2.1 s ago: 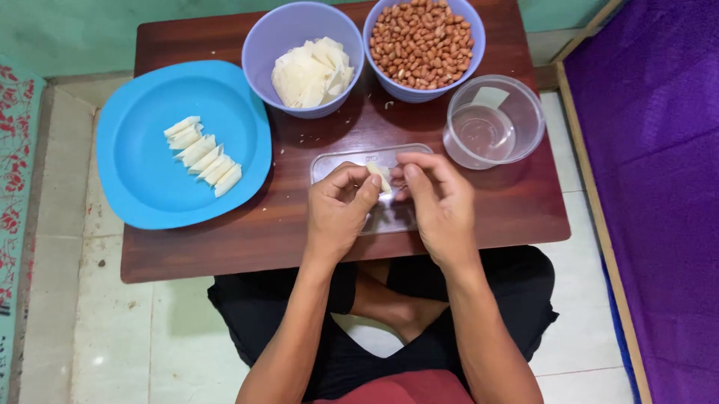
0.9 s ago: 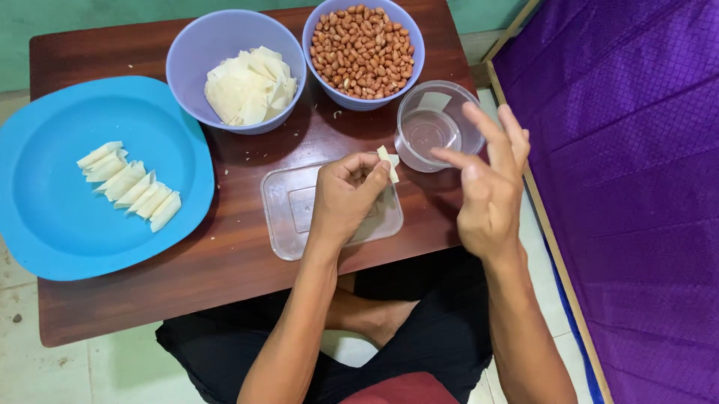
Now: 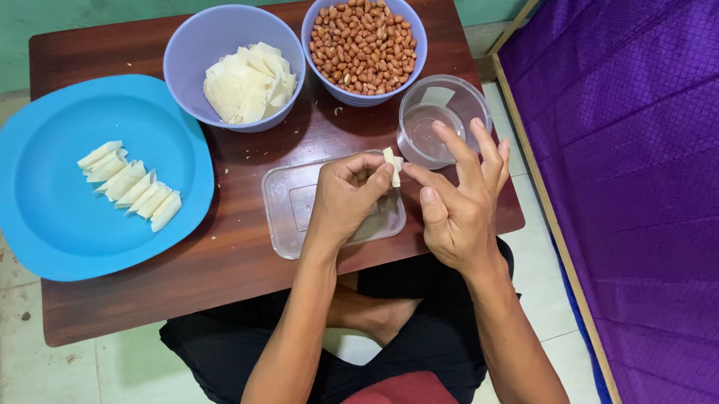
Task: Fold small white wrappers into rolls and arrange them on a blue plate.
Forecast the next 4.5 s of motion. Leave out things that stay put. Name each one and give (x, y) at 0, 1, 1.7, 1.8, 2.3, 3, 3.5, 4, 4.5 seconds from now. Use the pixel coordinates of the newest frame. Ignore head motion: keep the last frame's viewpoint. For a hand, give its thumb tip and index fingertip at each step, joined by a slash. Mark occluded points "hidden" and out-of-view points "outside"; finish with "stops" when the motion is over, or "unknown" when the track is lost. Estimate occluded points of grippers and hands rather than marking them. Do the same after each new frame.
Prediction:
small white rolled wrapper: (392, 166) (395, 169) (395, 170) (396, 170) (402, 172) stops
left hand: (391, 167)/(396, 167) (393, 171)/(397, 173) (395, 169)/(395, 178) (395, 172)/(397, 174) (405, 176)/(406, 172) (413, 175)/(411, 169) (412, 172)/(408, 162) stops
right hand: (426, 190)/(404, 170) (439, 164)/(442, 162) (444, 161)/(448, 166) (441, 166)/(449, 170) (418, 188)/(431, 157) (417, 187)/(429, 162) (416, 187)/(425, 165) (425, 183)/(437, 159) (417, 183)/(429, 155)

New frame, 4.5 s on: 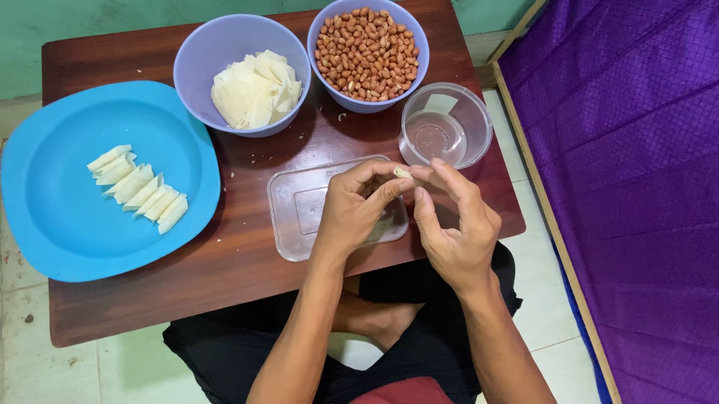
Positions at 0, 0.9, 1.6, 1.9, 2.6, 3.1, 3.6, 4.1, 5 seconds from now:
small white rolled wrapper: (404, 176) (408, 185) (415, 216) (411, 222) (391, 222) (381, 218) (367, 220) (153, 177) (106, 147)
left hand: (413, 179)/(411, 166) (421, 191)/(416, 178) (416, 228)/(417, 213) (410, 234)/(410, 215) (392, 232)/(394, 219) (382, 226)/(379, 214) (368, 228)/(366, 211) (144, 183)/(135, 164) (90, 150)/(91, 127)
right hand: (419, 187)/(431, 160) (420, 192)/(436, 162) (425, 226)/(461, 173) (418, 229)/(459, 177) (425, 213)/(446, 183) (420, 204)/(424, 164) (383, 223)/(409, 168) (205, 180)/(187, 125) (105, 131)/(55, 107)

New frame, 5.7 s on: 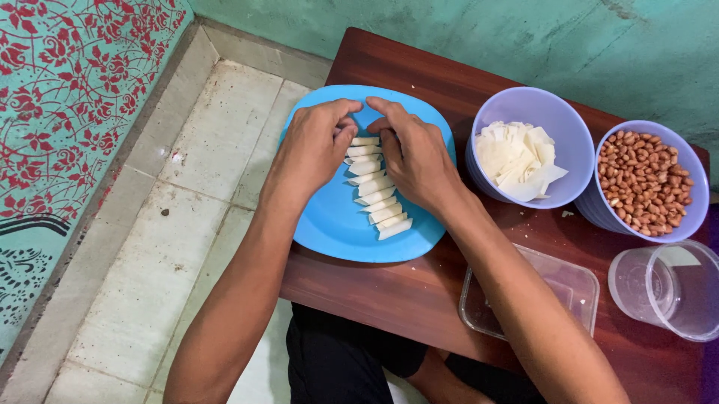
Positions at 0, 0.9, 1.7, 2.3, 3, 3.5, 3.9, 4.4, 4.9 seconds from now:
small white square wrapper: hidden hidden (568, 200) (554, 290) (556, 308) (566, 308) (563, 314) (561, 321) (557, 319)
left hand: (349, 127)/(362, 108) (531, 125)/(551, 112) (579, 205)/(582, 203) (553, 302)/(559, 265) (570, 314)/(570, 303) (575, 308)/(570, 310) (576, 305)/(566, 315) (585, 314)/(578, 313) (575, 298)/(561, 314)
right hand: (388, 131)/(369, 99) (562, 182)/(548, 183) (574, 209)/(567, 195) (575, 313)/(572, 298) (575, 310)/(586, 285) (581, 316)/(598, 283) (588, 317)/(596, 286) (598, 319)/(609, 283) (583, 321)/(596, 286)

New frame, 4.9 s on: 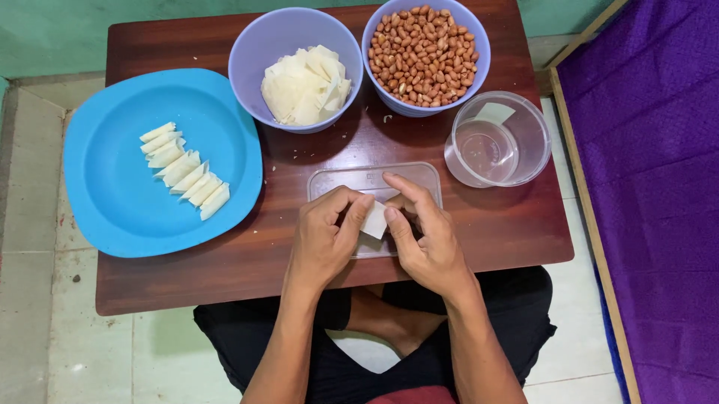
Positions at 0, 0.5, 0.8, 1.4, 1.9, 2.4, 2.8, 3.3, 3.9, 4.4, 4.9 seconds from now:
small white square wrapper: (374, 220) (373, 216) (375, 215) (385, 218) (373, 218) (379, 209) (379, 213) (382, 207) (369, 203) stops
left hand: (367, 195)/(369, 214) (361, 192)/(369, 210) (364, 195)/(370, 211) (391, 226)/(379, 230) (383, 220)/(379, 199) (370, 203)/(375, 204) (377, 207)/(375, 209) (372, 204)/(373, 207) (332, 191)/(341, 181) (343, 188)/(351, 181) (395, 51)/(399, 44)
right hand: (393, 212)/(387, 175) (397, 208)/(389, 172) (397, 210)/(391, 173) (397, 207)/(401, 173) (394, 213)/(401, 178) (393, 211)/(404, 176) (394, 212)/(404, 180) (401, 205)/(407, 175) (370, 214)/(369, 178) (397, 210)/(393, 173) (412, 89)/(407, 75)

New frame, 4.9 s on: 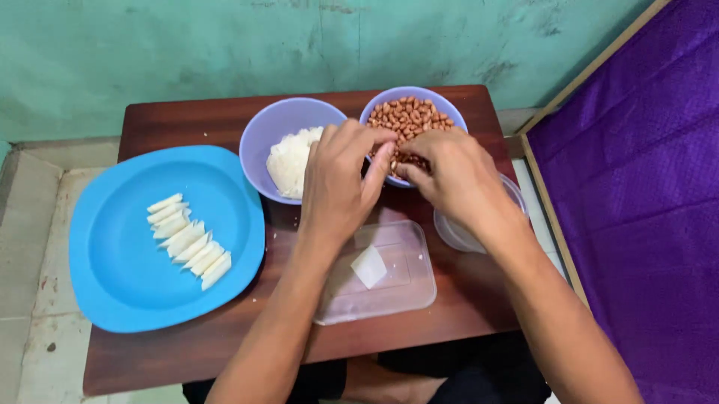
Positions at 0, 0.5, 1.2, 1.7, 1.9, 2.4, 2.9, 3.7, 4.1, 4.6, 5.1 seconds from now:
left hand: (391, 146)/(393, 139) (389, 156)/(394, 144) (365, 289)/(364, 283) (364, 288)/(362, 285) (364, 289)/(363, 281) (369, 287)/(365, 284) (363, 285)/(363, 280) (365, 282)/(363, 281) (365, 279)/(363, 276) stops
right hand: (403, 168)/(398, 155) (413, 157)/(409, 152) (376, 285)/(374, 281) (374, 288)/(371, 281) (375, 285)/(372, 282) (376, 290)/(371, 284) (374, 286)/(369, 283) (370, 280)/(367, 277) (370, 281)/(371, 276) (371, 274)/(370, 275) (371, 274)/(370, 272)

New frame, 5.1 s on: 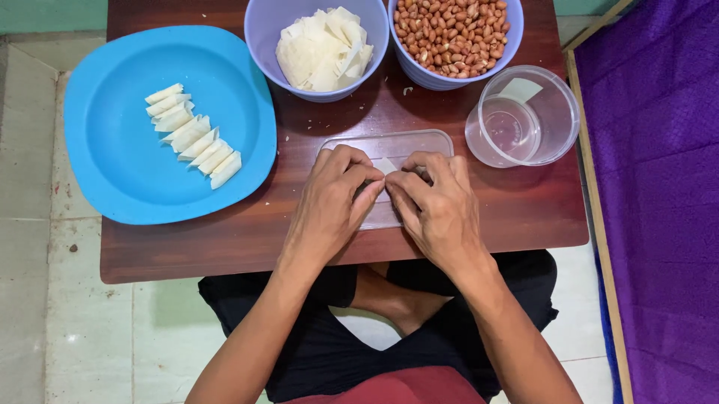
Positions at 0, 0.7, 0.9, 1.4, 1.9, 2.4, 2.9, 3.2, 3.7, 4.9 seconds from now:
small white square wrapper: (384, 169) (379, 177) (378, 178) (407, 197) (388, 182) (382, 186) (379, 189) (382, 188) (385, 194) (392, 172)
left hand: (383, 183)/(379, 181) (382, 189)/(379, 178) (367, 174)/(380, 166) (405, 201)/(411, 186) (385, 190)/(375, 178) (390, 195)/(381, 176) (393, 199)/(379, 181) (391, 200)/(379, 184) (389, 199)/(383, 190) (382, 186)/(373, 155)
right hand: (392, 182)/(390, 180) (387, 182)/(389, 180) (394, 179)/(393, 179) (410, 190)/(399, 195) (394, 194)/(387, 184) (395, 190)/(390, 179) (400, 192)/(396, 184) (400, 198)/(396, 178) (398, 195)/(394, 193) (394, 189)/(394, 184)

